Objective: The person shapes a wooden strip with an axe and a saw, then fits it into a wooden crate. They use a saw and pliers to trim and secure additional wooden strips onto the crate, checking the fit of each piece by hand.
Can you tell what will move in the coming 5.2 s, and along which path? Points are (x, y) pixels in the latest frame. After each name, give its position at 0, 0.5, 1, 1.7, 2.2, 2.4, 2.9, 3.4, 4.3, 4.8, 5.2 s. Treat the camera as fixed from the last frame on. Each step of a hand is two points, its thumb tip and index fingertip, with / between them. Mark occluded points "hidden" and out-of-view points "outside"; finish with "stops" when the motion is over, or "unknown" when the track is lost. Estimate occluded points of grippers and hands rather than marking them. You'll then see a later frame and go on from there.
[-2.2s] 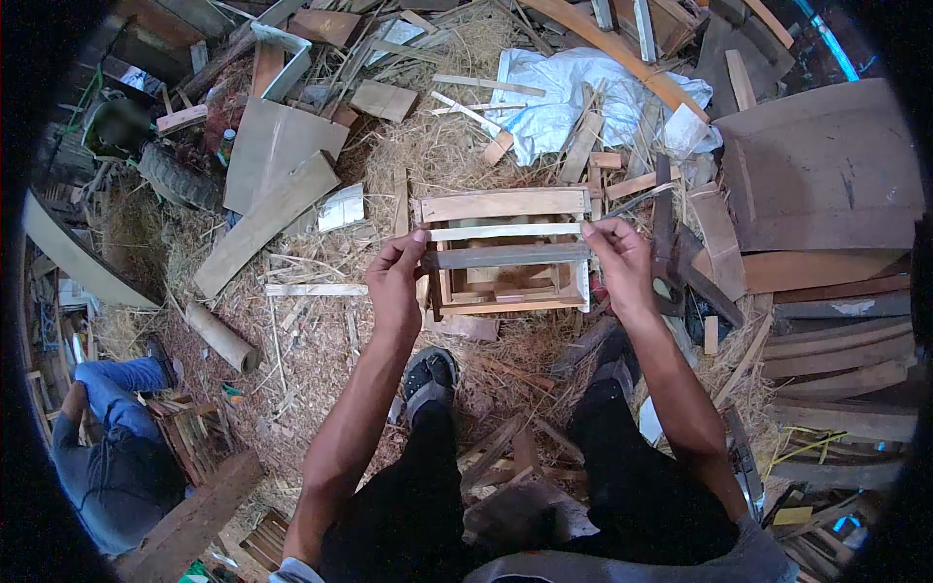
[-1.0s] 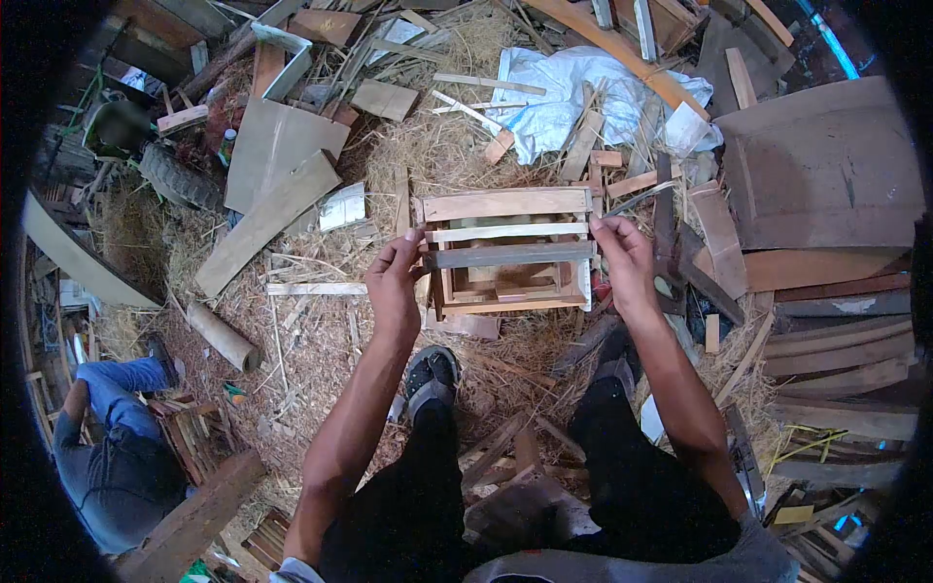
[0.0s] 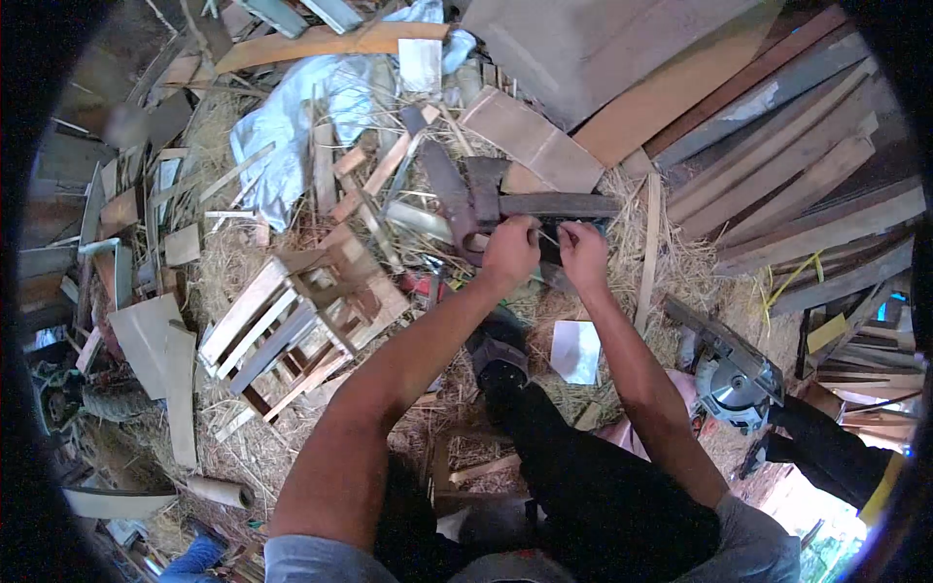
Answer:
small metal nails: (547, 238) (550, 238) (544, 205) hidden hidden hidden hidden hidden (532, 237) (541, 235) (545, 235)
left hand: (532, 230)/(534, 226) (539, 234)/(537, 226) (547, 214)/(545, 199) (265, 312)/(265, 296) (275, 307)/(276, 293) (279, 303)/(277, 291) (281, 307)/(281, 294) (282, 309)/(281, 295) (532, 250)/(526, 243) (527, 243)/(527, 233) (533, 243)/(534, 231)
right hand: (561, 233)/(563, 227) (558, 228)/(560, 221) (563, 207)/(561, 199) (499, 212)/(501, 192) (500, 212)/(502, 194) (500, 210)/(503, 191) (501, 210)/(502, 192) (513, 217)/(509, 192) (555, 240)/(557, 231) (555, 231)/(560, 231) (566, 229)/(568, 225)

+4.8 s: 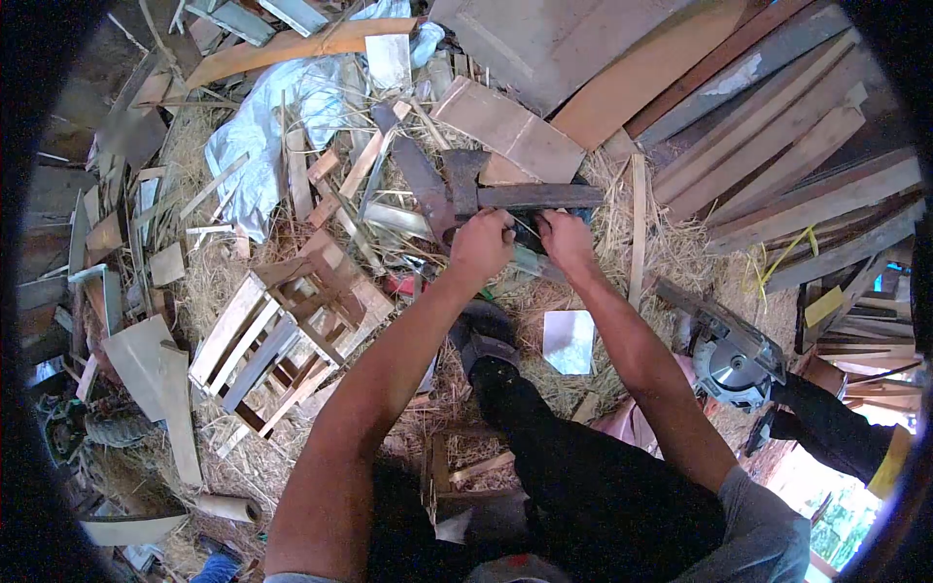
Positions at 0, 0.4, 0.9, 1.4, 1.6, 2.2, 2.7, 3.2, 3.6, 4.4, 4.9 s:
thin pale wooden strip: (242, 345) (242, 345) (242, 345) (242, 345) (242, 345) (242, 345) (267, 325) (253, 338) (242, 349) (206, 386) (206, 386)
small metal nails: (523, 224) (527, 225) (521, 204) hidden hidden hidden hidden hidden hidden hidden hidden
left hand: (509, 234)/(509, 224) (516, 234)/(516, 222) (523, 211)/(521, 196) (271, 306)/(266, 292) (237, 334)/(231, 323) (188, 415)/(186, 407) (206, 410)/(207, 406) (207, 412)/(206, 405) (206, 412)/(206, 406) (195, 419)/(189, 416) (249, 333)/(242, 318)
right hand: (538, 220)/(543, 220) (549, 217)/(551, 212) (534, 205)/(531, 204) (520, 215)/(513, 180) (520, 212)/(513, 179) (272, 288)/(280, 278) (273, 301)/(279, 293) (273, 301)/(278, 292) (276, 300)/(281, 293) (288, 273)/(296, 274) (289, 295)/(294, 288)

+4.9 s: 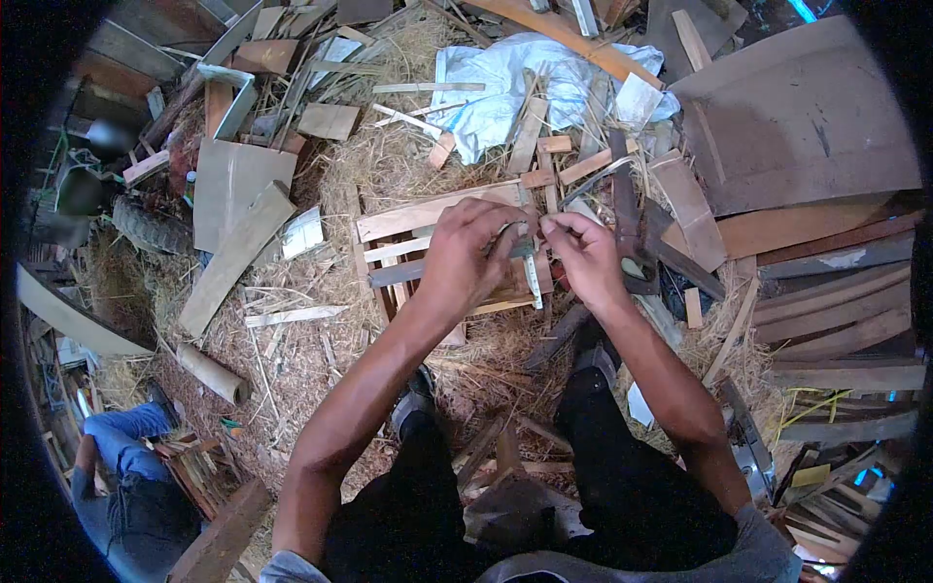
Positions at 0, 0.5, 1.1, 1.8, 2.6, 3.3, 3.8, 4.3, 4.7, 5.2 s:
thin pale wooden strip: (411, 245) (411, 245) (411, 245) (431, 247) (425, 244) stops
axe with dark wooden handle: (671, 257) (671, 257) (671, 257) (663, 246) (598, 226) (594, 229) (610, 215) (604, 213) (588, 227) (592, 236)
right hand: (545, 225)/(541, 223) (562, 226)/(556, 225) (570, 224)/(564, 223) (666, 270)/(668, 238) (582, 256)/(596, 233) (582, 254)/(591, 236) (584, 248)/(604, 225) (576, 249)/(595, 222) (574, 255)/(584, 233) (572, 257)/(572, 233)

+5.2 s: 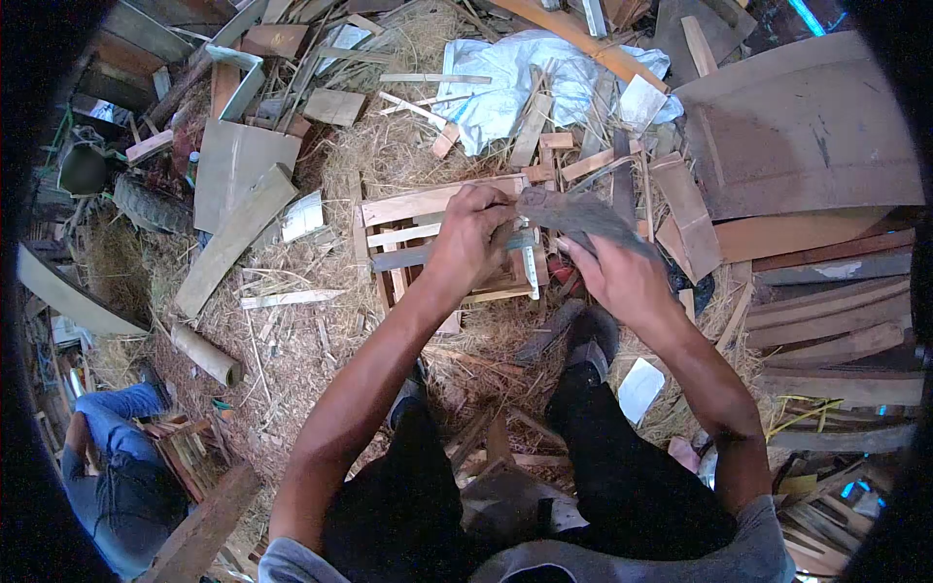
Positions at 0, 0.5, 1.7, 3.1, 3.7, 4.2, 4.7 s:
axe with dark wooden handle: (590, 229) (586, 226) (606, 214) (597, 213) (591, 212) (570, 221) (574, 219)
left hand: (508, 225)/(513, 211) (508, 225)/(515, 211) (496, 232)/(504, 214) stops
right hand: (569, 248)/(571, 225) (573, 246)/(581, 227) (576, 243)/(587, 223) (574, 244)/(587, 219) (572, 241)/(581, 217) (567, 244)/(568, 222) (571, 244)/(564, 203)

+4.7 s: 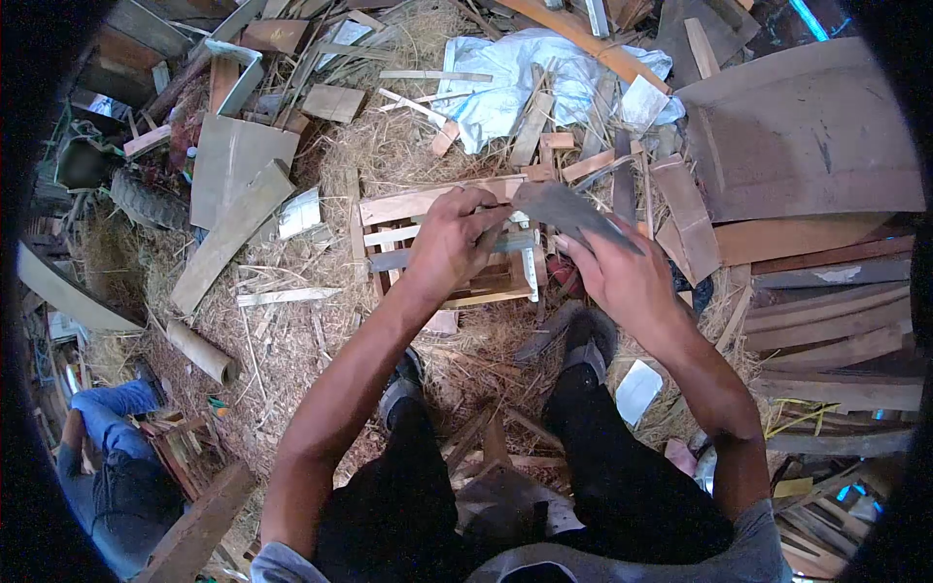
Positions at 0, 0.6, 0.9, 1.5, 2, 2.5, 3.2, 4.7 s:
thin pale wooden strip: (410, 232) (409, 233) (409, 233) (409, 232) (410, 233) (411, 233) (412, 232) (532, 191)
axe with dark wooden handle: (580, 222) (581, 219) (571, 218) (582, 202) (605, 213) (582, 194) stops
right hand: (573, 246)/(567, 203) (571, 245)/(565, 206) (575, 244)/(565, 201) (573, 231)/(575, 203) (585, 240)/(600, 219) (538, 210)/(540, 202) (526, 212)/(526, 205) (598, 270)/(603, 250)

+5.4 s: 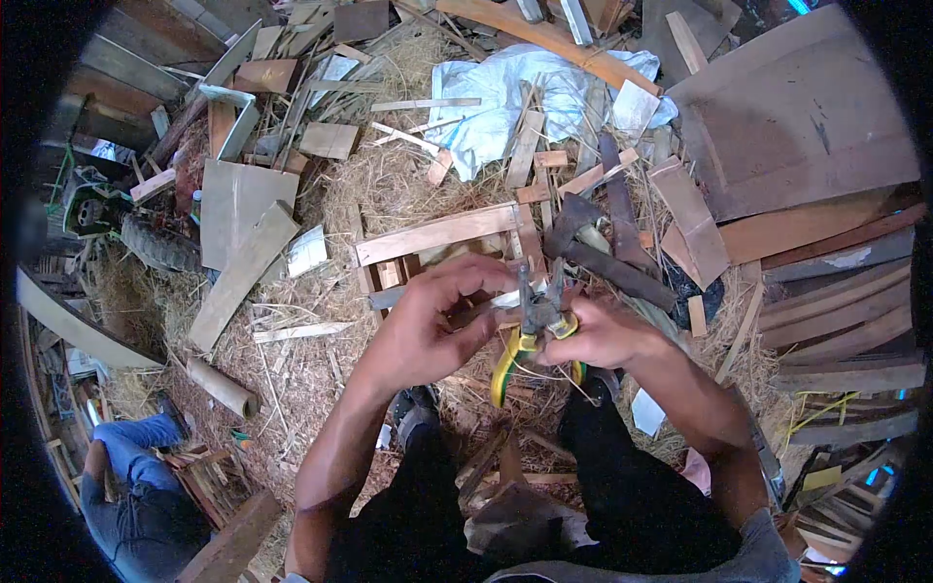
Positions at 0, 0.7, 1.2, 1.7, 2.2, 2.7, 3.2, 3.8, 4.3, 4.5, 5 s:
thin pale wooden strip: (504, 300) (493, 265) (524, 277) (491, 263) (439, 251) (441, 272) (450, 255) (443, 257) stops
yellow-green handled pliers: (534, 329) (543, 295) (596, 317) (632, 333) (632, 333) (632, 333) (632, 333) hidden hidden hidden hidden
left hand: (487, 324)/(511, 285) (492, 306)/(495, 310) (512, 300)/(514, 312) (478, 283)/(474, 261) (344, 278)/(348, 274) (362, 284)/(362, 275) (371, 269)/(368, 258) (365, 280)/(362, 275) (361, 280)/(358, 272) (358, 278)/(361, 274) (354, 284)/(363, 283)
right hand: (536, 357)/(514, 328) (574, 301)/(558, 273) (646, 329)/(648, 299) (541, 264)/(525, 243) (538, 249)/(517, 233) (546, 251)/(518, 238) (546, 241)/(528, 227) (523, 245)/(521, 232) (523, 244)/(520, 233) stops

